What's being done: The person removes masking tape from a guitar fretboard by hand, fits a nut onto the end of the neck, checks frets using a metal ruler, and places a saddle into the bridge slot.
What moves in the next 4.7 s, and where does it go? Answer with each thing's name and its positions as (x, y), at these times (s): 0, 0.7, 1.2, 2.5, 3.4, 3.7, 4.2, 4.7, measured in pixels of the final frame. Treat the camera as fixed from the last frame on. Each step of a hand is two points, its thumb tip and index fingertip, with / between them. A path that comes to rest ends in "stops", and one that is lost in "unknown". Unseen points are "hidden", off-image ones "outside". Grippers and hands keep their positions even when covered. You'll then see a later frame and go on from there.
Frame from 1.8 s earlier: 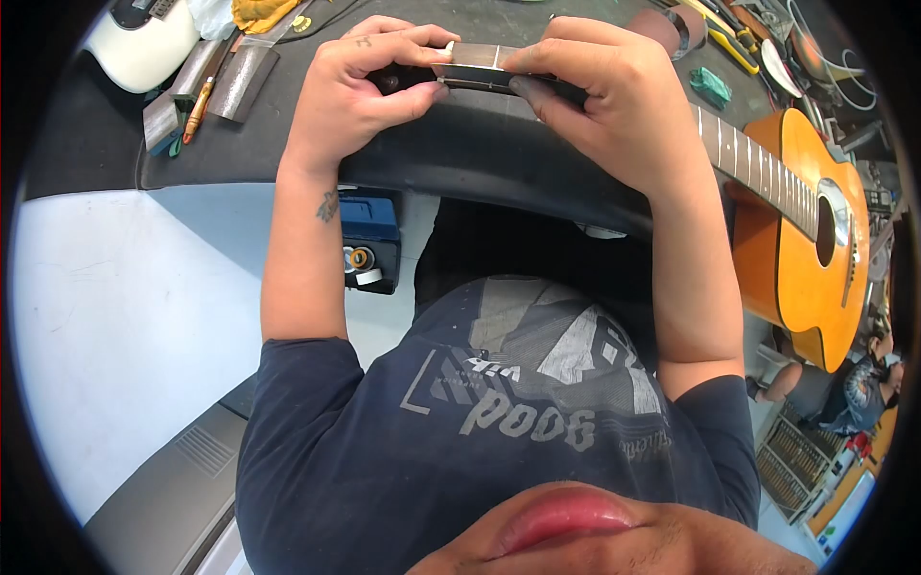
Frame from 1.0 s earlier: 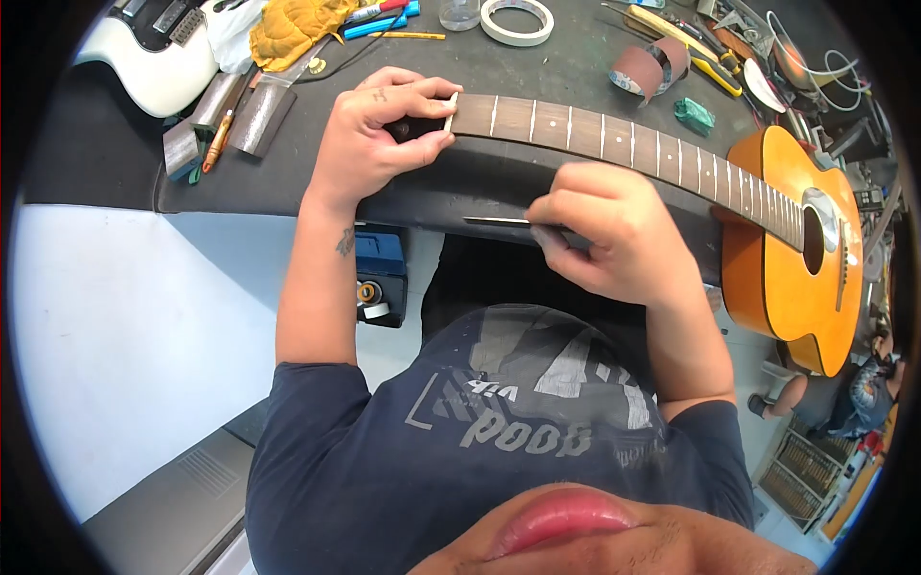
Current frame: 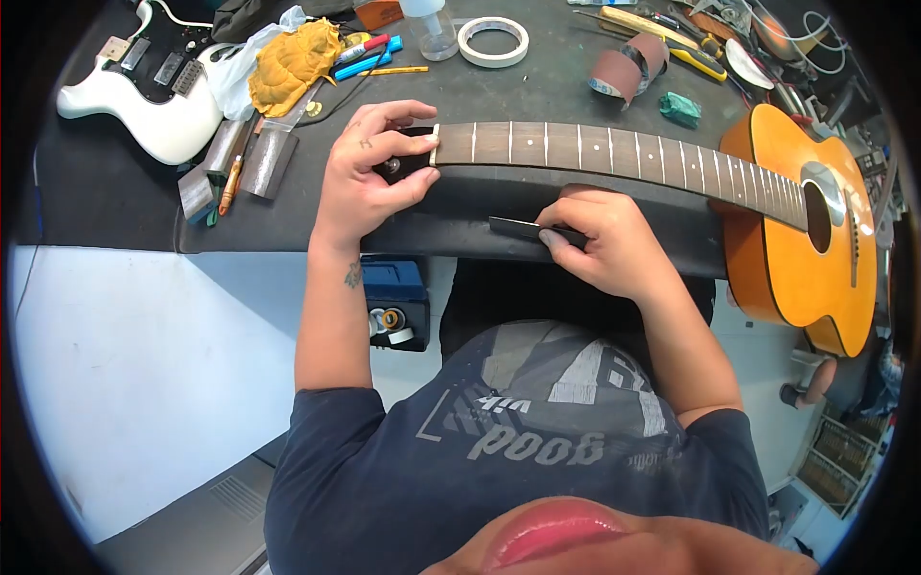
flat metal ruler: (537, 231) (536, 213) stops
left hand: (432, 172)/(434, 143) (433, 172)/(433, 147) (433, 171)/(430, 149) (412, 163)/(415, 145) (421, 165)/(427, 143) (436, 168)/(430, 147) (424, 167)/(427, 133) (425, 170)/(429, 145)
right hand: (552, 240)/(548, 227) (553, 229)/(548, 212) (550, 222)/(548, 191) (548, 237)/(559, 221) (549, 237)/(559, 218) (553, 236)/(563, 221) (549, 222)/(551, 201) (550, 228)/(550, 201)

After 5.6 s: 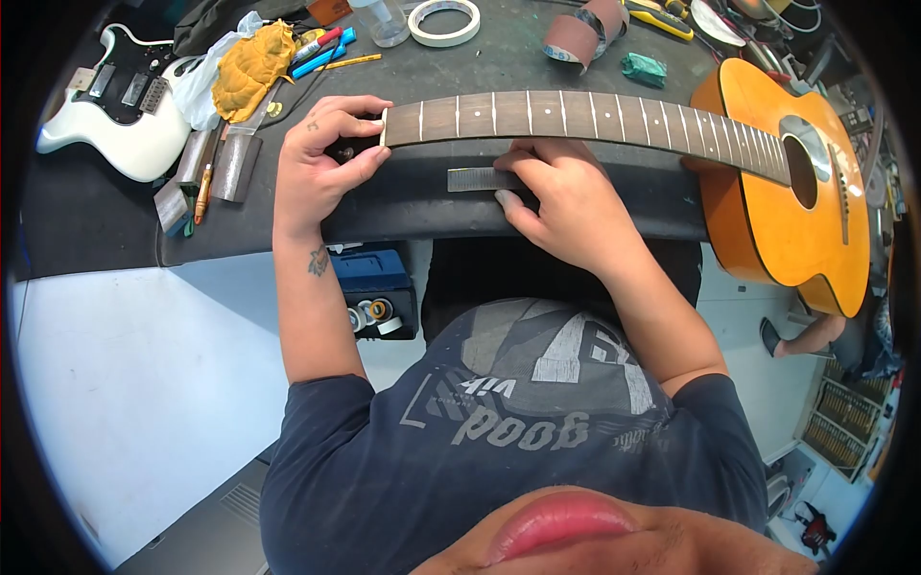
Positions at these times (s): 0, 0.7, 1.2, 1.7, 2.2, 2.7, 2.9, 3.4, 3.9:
right hand: (511, 200)/(508, 172) (520, 206)/(529, 187) (626, 317)/(637, 297) (831, 238)/(846, 230) (726, 195)/(756, 134) (727, 179)/(750, 122) (723, 183)/(750, 123) (732, 174)/(752, 123) (731, 180)/(749, 122)

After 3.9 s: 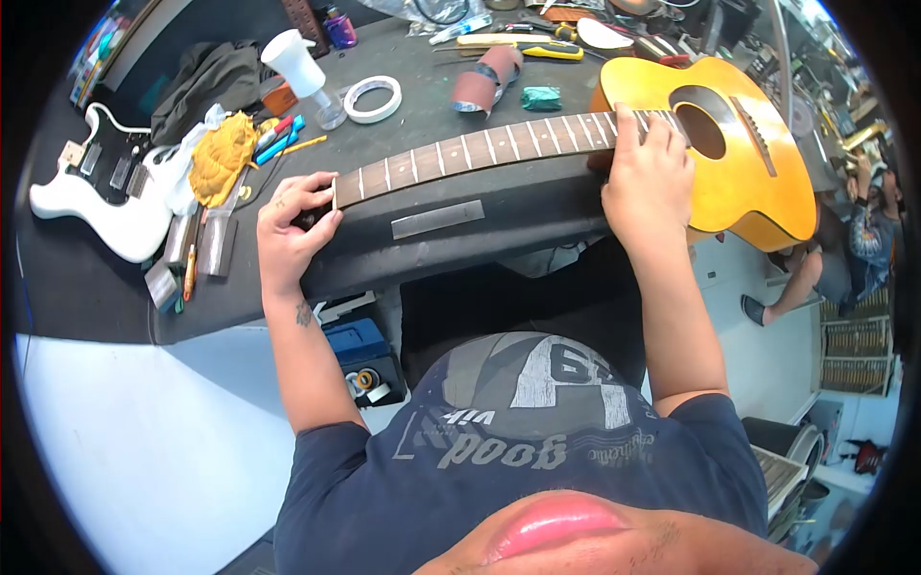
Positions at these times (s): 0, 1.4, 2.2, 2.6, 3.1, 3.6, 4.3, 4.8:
left hand: (338, 217)/(332, 192) (336, 215)/(329, 194) (333, 210)/(323, 182) (322, 207)/(313, 181) (336, 213)/(328, 192) stops
right hand: (629, 162)/(627, 106) (608, 172)/(619, 107) (609, 170)/(619, 108) (610, 169)/(619, 107) (609, 170)/(619, 106) (611, 171)/(620, 107) (606, 174)/(619, 104) (600, 174)/(625, 113)

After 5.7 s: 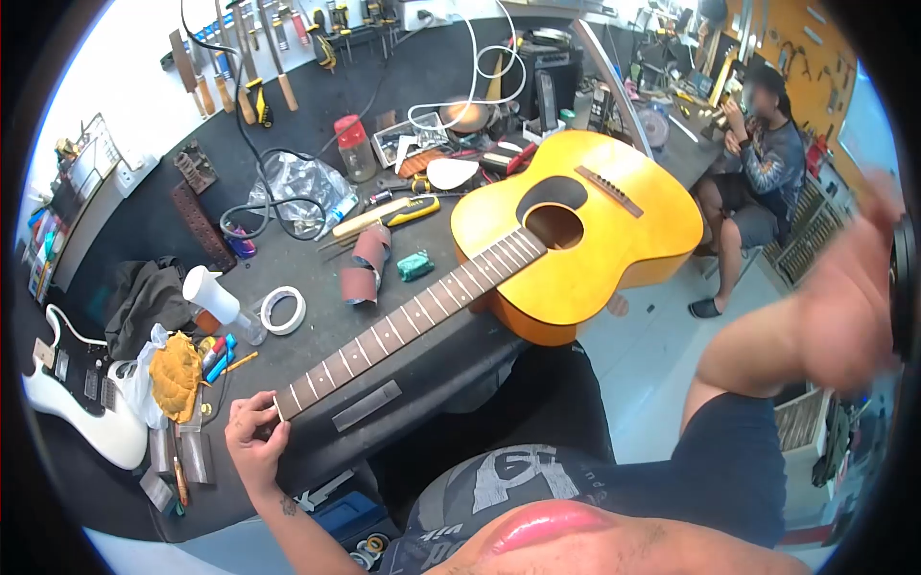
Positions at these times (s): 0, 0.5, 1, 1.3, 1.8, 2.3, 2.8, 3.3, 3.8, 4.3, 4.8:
small clear plastic parts drawer: hidden hidden hidden hidden hidden outside outside outside outside (359, 103) (300, 293)

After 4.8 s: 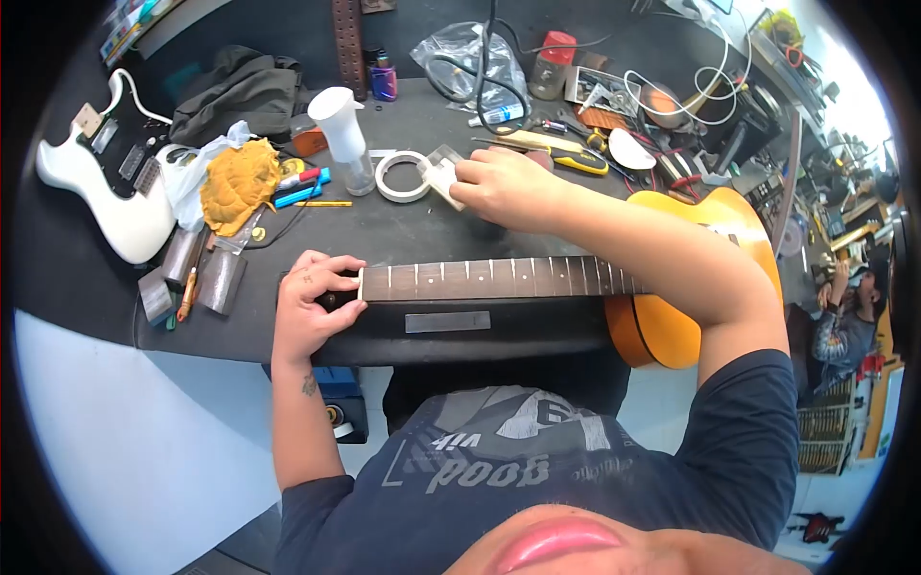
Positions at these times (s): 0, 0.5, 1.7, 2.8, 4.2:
thin white bridge saddle: hidden hidden (480, 179) hidden (691, 248)
left hand: (362, 309)/(356, 286) (362, 309)/(357, 285) (362, 306)/(354, 270) stops
right hand: (480, 204)/(470, 193) (474, 188)/(457, 163) (495, 196)/(506, 192) (471, 180)/(467, 172) (692, 256)/(692, 241)

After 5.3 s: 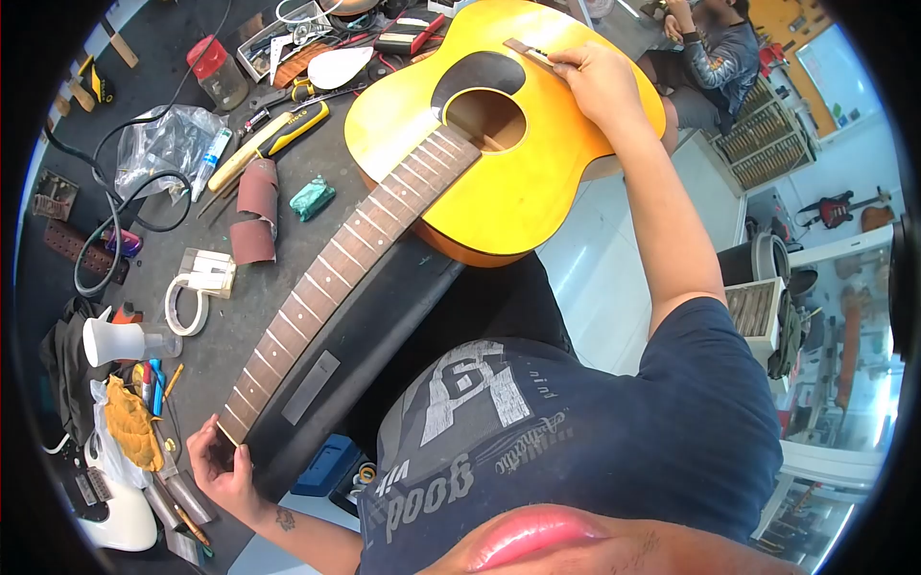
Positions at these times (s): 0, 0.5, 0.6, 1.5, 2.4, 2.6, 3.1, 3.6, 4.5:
right hand: (560, 66)/(554, 57) (566, 67)/(551, 54) (563, 71)/(550, 57) (588, 85)/(529, 50) (581, 85)/(535, 54) (580, 85)/(535, 56) (581, 85)/(534, 52) (569, 81)/(539, 57) (569, 78)/(556, 53)

